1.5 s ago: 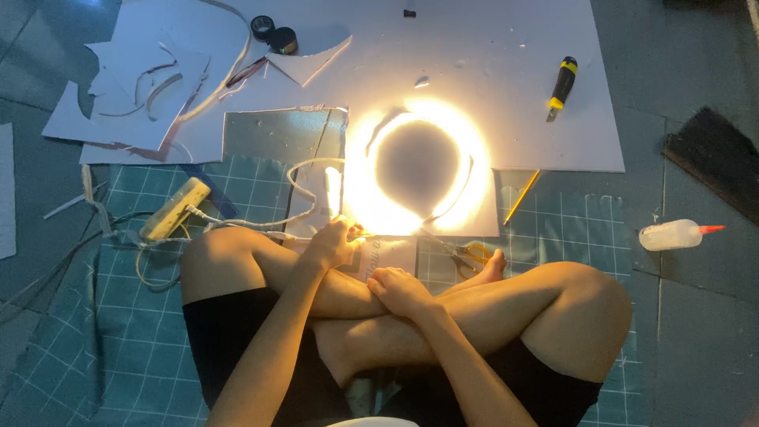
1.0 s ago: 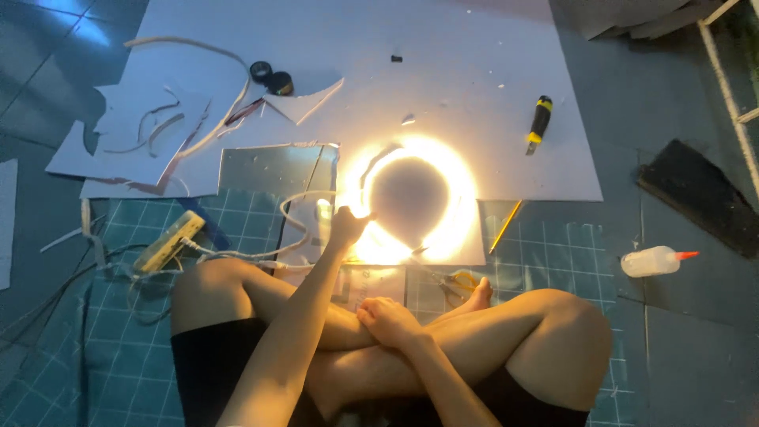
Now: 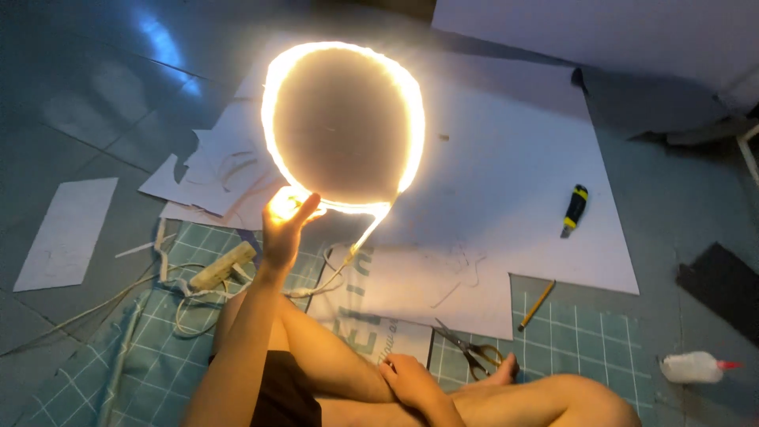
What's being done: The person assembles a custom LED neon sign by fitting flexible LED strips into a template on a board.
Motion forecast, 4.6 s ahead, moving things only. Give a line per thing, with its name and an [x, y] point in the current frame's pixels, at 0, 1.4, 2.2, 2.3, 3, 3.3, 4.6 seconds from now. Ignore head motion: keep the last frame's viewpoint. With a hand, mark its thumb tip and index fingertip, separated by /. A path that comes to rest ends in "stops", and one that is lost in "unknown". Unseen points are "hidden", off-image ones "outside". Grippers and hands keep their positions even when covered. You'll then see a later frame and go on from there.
ring-shaped LED strip: [343, 127] [270, 124] [266, 171] [271, 169] [443, 246] [459, 251] [480, 266]
white power cord with connector: [311, 292] [310, 288] [285, 295] [285, 293] [270, 287] [270, 291] [285, 298]
left hand: [315, 200]/[312, 194] [259, 207]/[254, 204] [245, 215]/[248, 217] [250, 218]/[252, 216] [380, 261]/[380, 257] [387, 278]/[389, 281] [386, 306]/[387, 301]
right hand: [384, 367]/[389, 373] [482, 293]/[469, 278] [472, 287]/[458, 278] [470, 286]/[457, 279] [467, 295]/[454, 300] [457, 298]/[449, 294] [480, 295]/[483, 286]

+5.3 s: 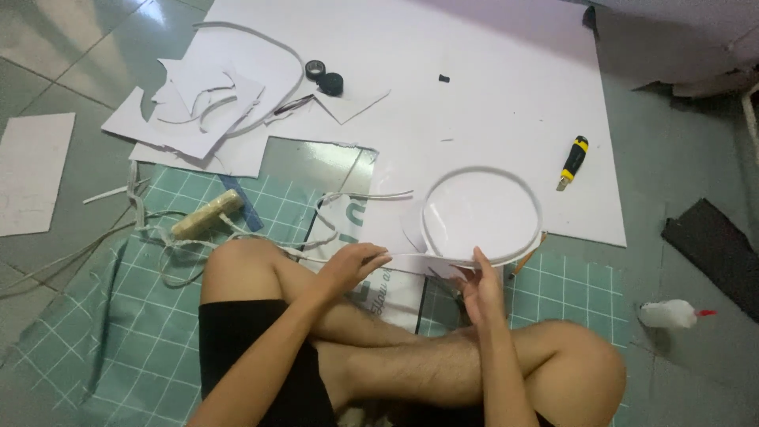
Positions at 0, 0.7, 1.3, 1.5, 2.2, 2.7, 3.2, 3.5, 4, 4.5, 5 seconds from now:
ring-shaped LED strip: [480, 218] [453, 212] [454, 214] [455, 215] [454, 216] [455, 219] [456, 223] [455, 222] [454, 225] [456, 228] [461, 226]
right hand: [479, 247]/[475, 251] [459, 234]/[438, 264] [409, 249]/[402, 259] [405, 252]/[405, 261] [402, 254]/[403, 261] [397, 257]/[396, 268] [401, 263]/[402, 273] [402, 266]/[405, 283] [404, 265]/[399, 263] [466, 225]/[472, 221] [493, 245]/[499, 251]

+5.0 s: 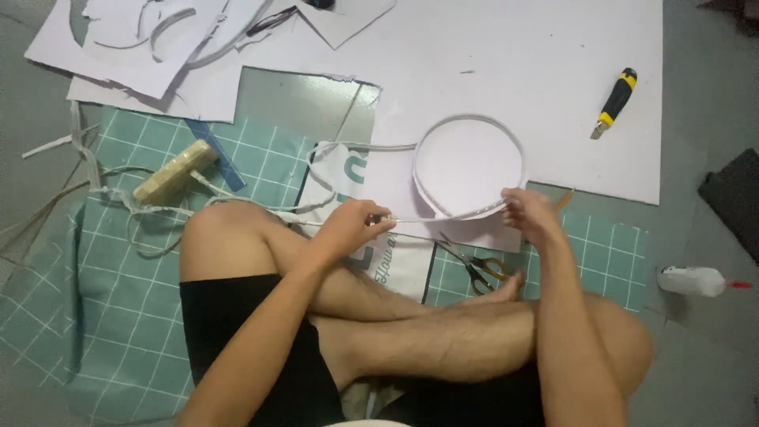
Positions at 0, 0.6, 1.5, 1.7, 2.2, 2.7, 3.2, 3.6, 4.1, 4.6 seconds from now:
ring-shaped LED strip: [470, 167] [480, 140] [483, 164] [514, 157] [529, 129] [531, 108] stops
wavy bent LED strip: [326, 185] [326, 185] [326, 185] [326, 185] [312, 150] [277, 145] [276, 183] stops
star template cutout: hidden hidden hidden [448, 189] [448, 189] [448, 189] [448, 189] [448, 189] [436, 188] [431, 182]
beige power strip: [174, 172] [174, 172] [174, 172] [174, 172] [113, 163] [69, 174] stops
white power cord with connector: [279, 215] [266, 214] [275, 209] [267, 211] [181, 199] [173, 202] stops
left hand: [389, 225]/[388, 215] [389, 221]/[388, 219] [381, 224]/[380, 216] [367, 218]/[368, 208] [300, 181]/[297, 176] [278, 176]/[273, 153] [385, 228]/[377, 205] [390, 192]/[386, 183] [408, 208]/[404, 202] [438, 211]/[398, 172]
right hand: [505, 191]/[509, 196] [518, 133]/[552, 114] [515, 192]/[526, 189] [541, 190]/[557, 189] [551, 168]/[550, 173] [524, 173]/[535, 165] [471, 206]/[500, 188] [487, 197]/[498, 191] [466, 198]/[462, 194] [482, 278]/[485, 265]

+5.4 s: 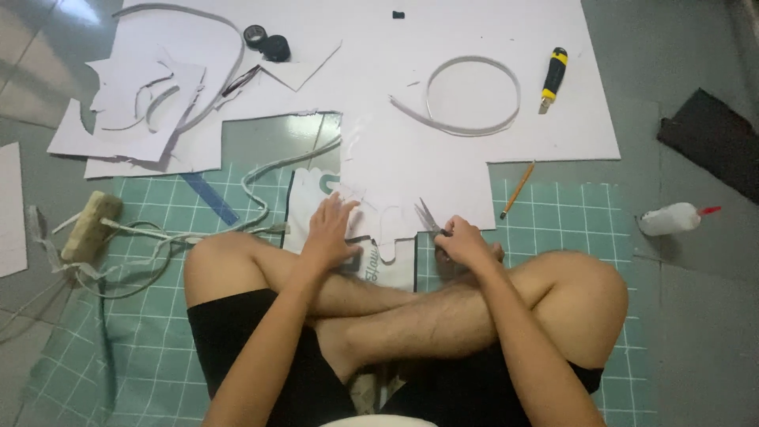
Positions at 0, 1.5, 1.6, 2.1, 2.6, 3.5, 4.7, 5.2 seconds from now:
wavy bent LED strip: [259, 204] [259, 204] [259, 204] [259, 204] [259, 204] [259, 219] [238, 189] [184, 136]
orange-handled scissors: [439, 230] [441, 199] [438, 200] [443, 190] [462, 196] [452, 194] [437, 200] [441, 207]
star template cutout: [362, 219] [384, 197] [383, 201] [390, 187] [378, 201] stops
left hand: [359, 250]/[355, 202] [365, 216]/[363, 207] [367, 219]/[366, 210] [360, 204]/[355, 193] [358, 218]/[347, 211] [182, 265]/[175, 246] [102, 241]/[96, 243] [88, 167]/[91, 169]
right hand: [437, 242]/[446, 238] [425, 198]/[422, 208] [420, 207]/[423, 211] [415, 217]/[426, 201] [439, 209]/[448, 201] [440, 219]/[459, 199] [427, 220]/[437, 206] [428, 229]/[439, 213]

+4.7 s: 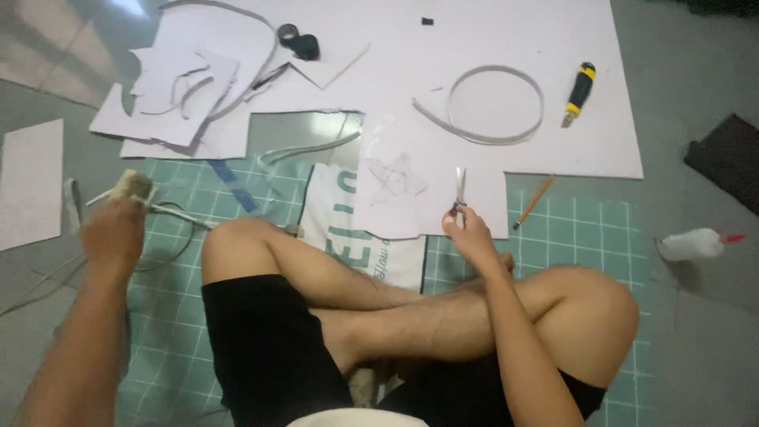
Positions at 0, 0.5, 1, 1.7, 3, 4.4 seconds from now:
wavy bent LED strip: [267, 172] [225, 115] [175, 71] [414, 145] [411, 185] [409, 183]
orange-handled scissors: [459, 204] [462, 211] [474, 230] [474, 230] [474, 230] [469, 217]
left hand: [138, 207]/[132, 208] [136, 134]/[138, 137] [103, 43]/[83, 67] [346, 96]/[356, 113] [381, 189]/[375, 183] [370, 175]/[369, 166]
right hand: [449, 222]/[460, 210] [449, 231]/[460, 217] [457, 204]/[464, 184] [475, 145]/[463, 145] [444, 217]/[463, 202] [459, 226]/[462, 216]

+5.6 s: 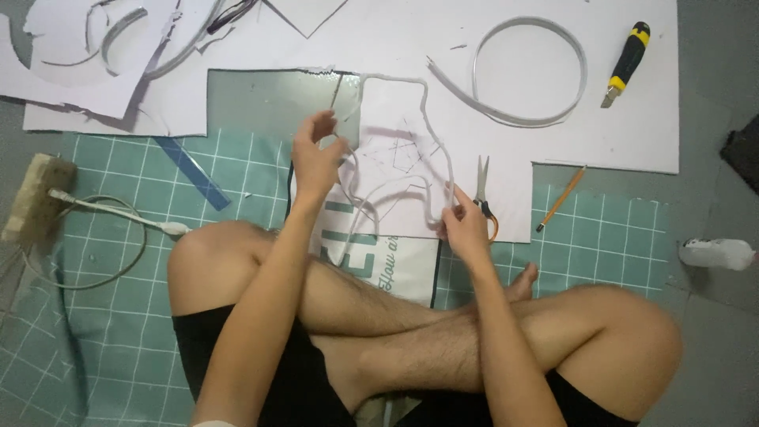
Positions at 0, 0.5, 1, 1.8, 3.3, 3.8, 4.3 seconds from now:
wavy bent LED strip: [397, 154] [402, 173] [406, 170] [403, 162] [398, 176] [391, 178] [400, 167]
left hand: [344, 143]/[332, 112] [376, 173]/[362, 141] [353, 215]/[343, 211] [363, 186]/[337, 171] [379, 152]/[377, 145] [378, 159]/[375, 148] [381, 158]/[374, 149]
right hand: [446, 213]/[452, 189] [419, 229]/[449, 201] [435, 215]/[455, 199] [404, 244]/[408, 231] [389, 220]/[389, 223] [398, 215]/[396, 229] [448, 165]/[457, 163]

